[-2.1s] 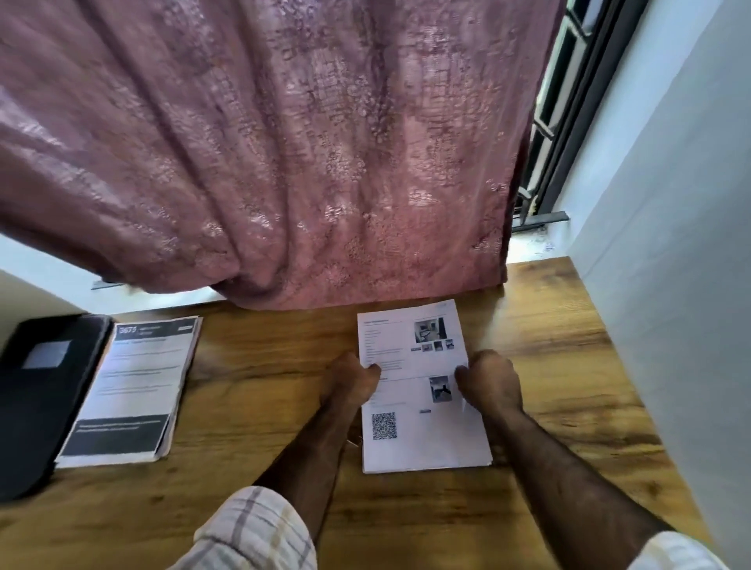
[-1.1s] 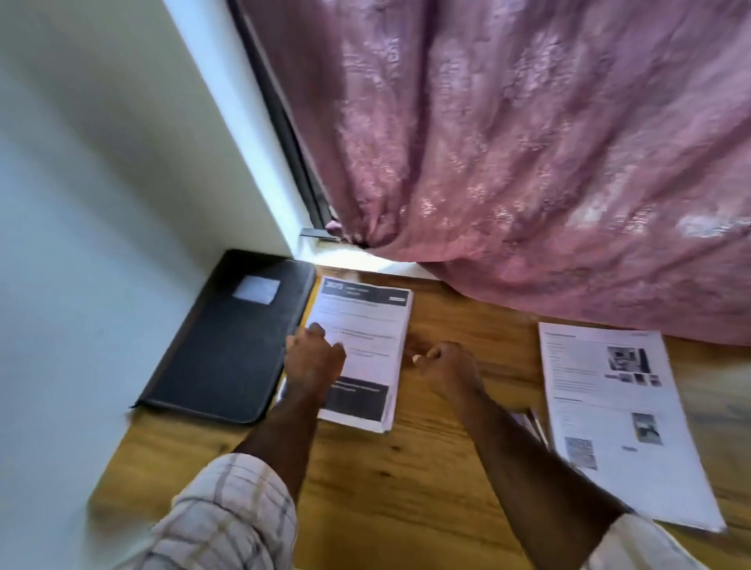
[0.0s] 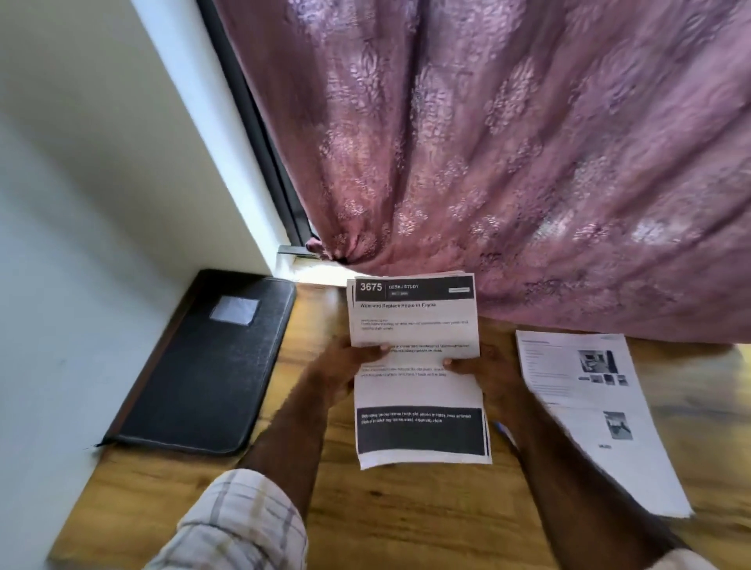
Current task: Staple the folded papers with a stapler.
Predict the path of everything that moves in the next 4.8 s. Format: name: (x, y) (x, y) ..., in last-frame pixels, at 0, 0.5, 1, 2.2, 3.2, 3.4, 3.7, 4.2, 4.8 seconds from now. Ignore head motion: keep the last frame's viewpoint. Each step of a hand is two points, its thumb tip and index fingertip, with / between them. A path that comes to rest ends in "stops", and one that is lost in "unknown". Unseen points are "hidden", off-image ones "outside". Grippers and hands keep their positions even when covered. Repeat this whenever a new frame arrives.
paper stack with dark bands headed 3675: (418, 367) (448, 384) (421, 355) (420, 388) (425, 382) (425, 380) (428, 387) (421, 445) (462, 428)
left hand: (390, 353)/(392, 339) (416, 388)/(405, 363) (405, 386)/(399, 381) (370, 399)/(371, 388) (377, 415)/(369, 402) (378, 416)/(372, 403) (369, 414)/(369, 401) (353, 432)/(358, 411) (395, 357)/(401, 359)
right hand: (438, 366)/(441, 348) (466, 400)/(482, 363) (473, 399)/(477, 385) (468, 417)/(482, 385) (461, 418)/(486, 384) (457, 421)/(483, 386) (477, 416)/(490, 390) (478, 397)/(507, 337) (482, 385)/(486, 360)

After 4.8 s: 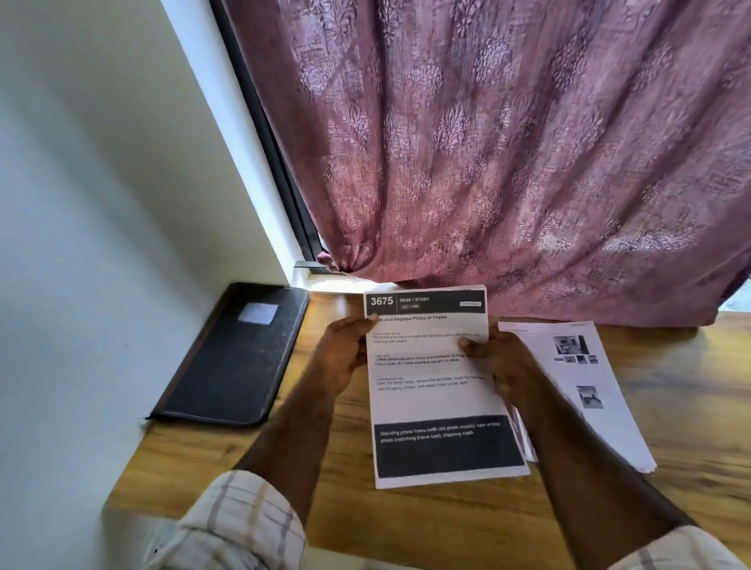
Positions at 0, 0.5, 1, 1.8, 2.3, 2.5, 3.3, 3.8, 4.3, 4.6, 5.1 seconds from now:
paper stack with dark bands headed 3675: (437, 378) (399, 377) (365, 405) (370, 384) (377, 365) (378, 368) (384, 381) (381, 378) stops
small blue and silver stapler: hidden (500, 412) (492, 393) (467, 318) (483, 294) (486, 298) (493, 307) (494, 315) stops
left hand: (381, 323)/(387, 325) (377, 324)/(382, 326) (388, 346)/(391, 351) (411, 336)/(416, 335) (419, 309)/(415, 307) (420, 311)/(417, 309) (427, 316)/(428, 315) (434, 328)/(431, 327) (435, 327)/(431, 326) (435, 329)/(433, 328) (440, 328)/(438, 327)
right hand: (452, 345)/(459, 331) (484, 364)/(483, 364) (481, 388)/(486, 396) (456, 332)/(449, 321) (467, 306)/(462, 295) (470, 310)/(462, 299) (475, 312)/(474, 309) (474, 327)/(477, 321) (481, 330)/(476, 320) (480, 332)/(475, 323) (484, 322)/(484, 325)

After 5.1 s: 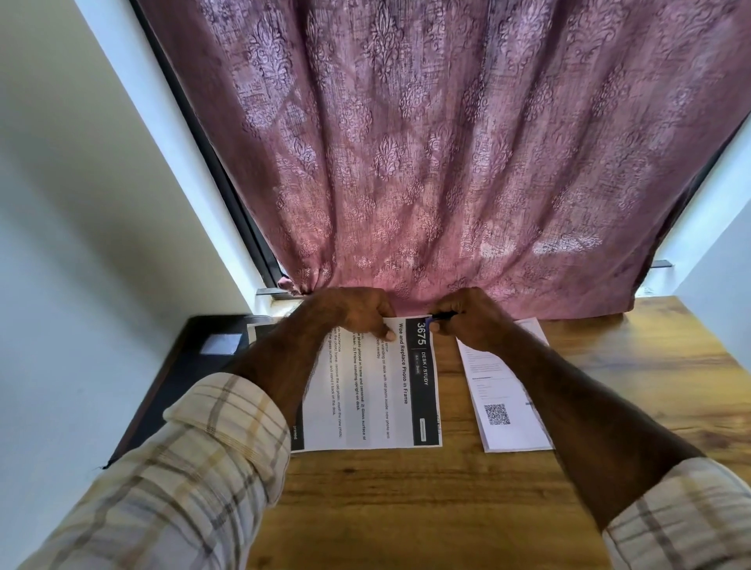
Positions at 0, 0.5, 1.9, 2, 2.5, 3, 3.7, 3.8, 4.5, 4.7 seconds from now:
paper stack with dark bands headed 3675: (347, 385) (342, 388) (417, 380) (429, 378) (500, 384) (507, 393) (502, 398) (503, 399) (499, 341) (504, 347)
small blue and silver stapler: (442, 317) (449, 308) hidden hidden (432, 425) stops
left hand: (394, 335)/(393, 335) (380, 332)/(379, 332) (377, 335)/(378, 338) (388, 333)/(390, 337) (472, 354)/(470, 351) (481, 362)/(471, 356) (491, 373)/(481, 377) (489, 374)/(480, 379) (493, 334)/(483, 324) (496, 342)/(491, 321)
right hand: (434, 326)/(433, 329) (436, 320)/(434, 316) (435, 358)/(435, 347) (449, 357)/(449, 344) (540, 360)/(534, 355) (547, 363)/(549, 361) (537, 370)/(548, 374) (534, 371)/(547, 375) (544, 336)/(536, 321) (545, 347)/(540, 326)

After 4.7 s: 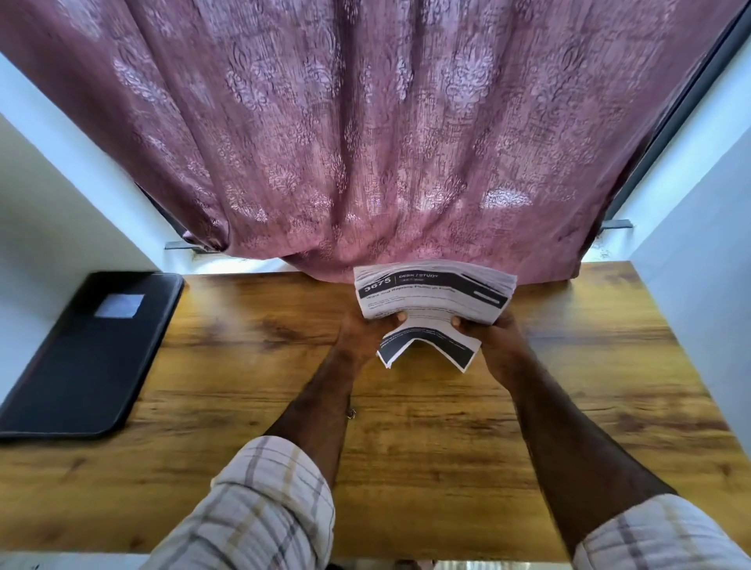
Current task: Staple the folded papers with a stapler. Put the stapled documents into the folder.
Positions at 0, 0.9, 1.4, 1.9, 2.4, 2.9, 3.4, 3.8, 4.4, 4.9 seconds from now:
paper stack with dark bands headed 3675: (429, 316) (424, 304) (452, 374) (459, 369) stops
black zip folder with brown spine: (90, 351) (90, 351) (90, 351) (90, 351) (90, 351) (94, 355) (141, 341) (191, 272) (333, 191) (312, 227)
left hand: (403, 317)/(399, 294) (401, 334)/(395, 313) (437, 398)/(410, 361) (329, 345)/(316, 339) (86, 383)/(71, 388) (69, 378)/(15, 379) (100, 368)/(65, 387) (157, 352)/(162, 332) (292, 306)/(278, 301) (258, 341)/(253, 306)
right hand: (456, 326)/(455, 300) (447, 320)/(448, 300) (472, 383)/(477, 365) (401, 352)/(414, 346) (189, 373)/(213, 363) (124, 364)/(145, 368) (173, 359)/(181, 342) (260, 303)/(258, 293) (285, 375)/(286, 375) (322, 390)/(323, 385)

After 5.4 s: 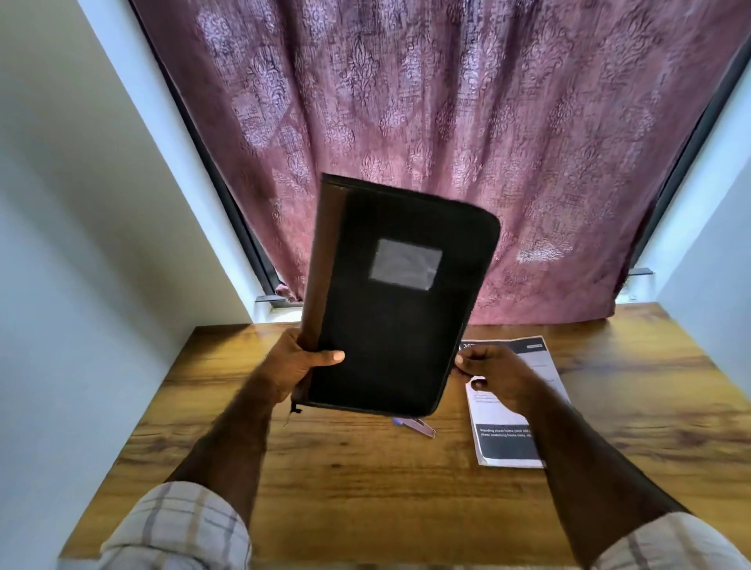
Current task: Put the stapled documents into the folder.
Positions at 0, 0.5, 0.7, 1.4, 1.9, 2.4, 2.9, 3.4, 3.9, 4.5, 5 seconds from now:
small blue and silver stapler: (414, 425) (414, 425) (414, 425) hidden hidden hidden hidden (411, 417) (460, 417) (589, 438) (686, 480)
black zip folder with brown spine: (391, 301) (380, 366) (377, 371) (379, 384) (389, 378) (383, 376) (363, 418) (328, 422) (371, 406) (459, 411) (559, 439)
left hand: (342, 360)/(335, 344) (329, 394)/(318, 366) (322, 389)/(319, 363) (329, 369)/(336, 338) (335, 385)/(342, 353) (349, 418)/(341, 405) (338, 453)/(322, 448) (301, 457)/(291, 454) (343, 440)/(335, 435) (434, 447)/(417, 438) (534, 468)/(514, 455)
right hand: (458, 360)/(453, 368) (485, 366)/(483, 372) (492, 377)/(490, 378) (491, 370)/(491, 375) (458, 270)/(452, 268) (449, 327)/(465, 313) (423, 423)/(423, 423) (406, 433)/(416, 414) (455, 425)/(464, 427) (582, 444)/(597, 457) (688, 495)/(710, 499)

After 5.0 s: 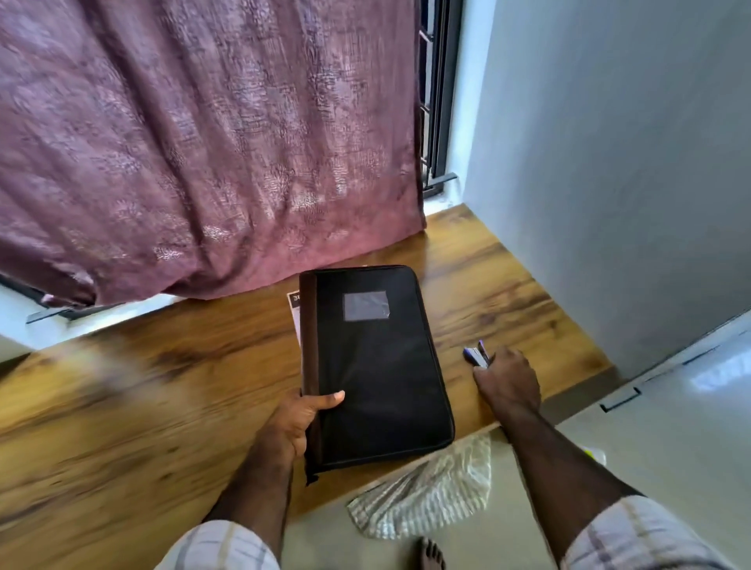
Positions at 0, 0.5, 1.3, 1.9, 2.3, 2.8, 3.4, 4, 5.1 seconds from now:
paper stack with dark bands headed 3675: (296, 317) (296, 317) (296, 317) (296, 317) (296, 317) (296, 317) (296, 317) (327, 324) (303, 310)
black zip folder with brown spine: (372, 364) (285, 375) (242, 401) (99, 467) (146, 444) (165, 440) stops
left hand: (350, 402)/(340, 393) (257, 426)/(251, 418) (192, 453)/(162, 461) outside outside (38, 504)/(2, 482) (202, 419)/(198, 407) (320, 331)/(300, 335) (283, 322)/(276, 308)
right hand: (478, 370)/(494, 367) (335, 369)/(351, 368) (278, 377)/(299, 377) (46, 436)/(41, 438) (114, 459)/(165, 421) (199, 429)/(249, 431) (299, 381)/(316, 376) (371, 323)/(392, 322) (344, 299)/(347, 299)

